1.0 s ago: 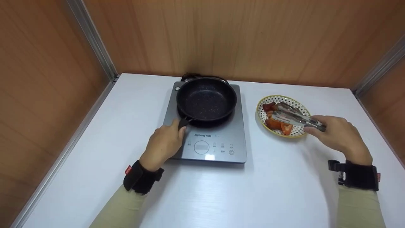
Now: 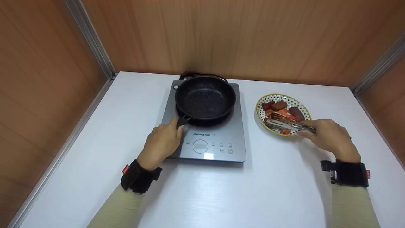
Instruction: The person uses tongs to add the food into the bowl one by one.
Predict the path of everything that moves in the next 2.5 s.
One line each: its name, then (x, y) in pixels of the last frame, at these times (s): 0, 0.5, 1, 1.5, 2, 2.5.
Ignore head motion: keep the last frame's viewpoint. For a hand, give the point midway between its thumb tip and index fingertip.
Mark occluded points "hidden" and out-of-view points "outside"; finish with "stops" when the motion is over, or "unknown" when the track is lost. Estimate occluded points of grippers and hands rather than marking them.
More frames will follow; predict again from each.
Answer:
metal tongs: (292, 124) (290, 124) (292, 124) (291, 121) (291, 119) (292, 114)
reddish-brown chicken drumstick: (275, 121) (274, 121) (275, 120) (274, 117) (274, 114) (274, 111)
right hand: (296, 129) (292, 129) (295, 129) (294, 125) (295, 123) (296, 120)

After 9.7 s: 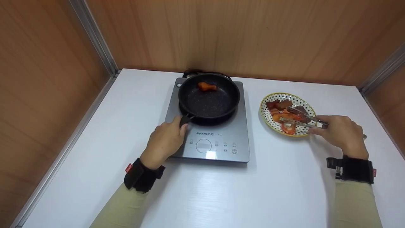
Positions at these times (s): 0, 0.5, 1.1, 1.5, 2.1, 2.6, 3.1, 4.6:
metal tongs: (306, 120) (303, 120) (299, 121) (296, 121) (299, 123) (296, 123) (295, 123) (295, 118)
orange chicken wing: (282, 118) (278, 118) (276, 118) (275, 118) (274, 119) (274, 119) (274, 118) (275, 113)
right hand: (309, 125) (305, 125) (302, 125) (298, 125) (299, 127) (297, 127) (295, 128) (298, 123)

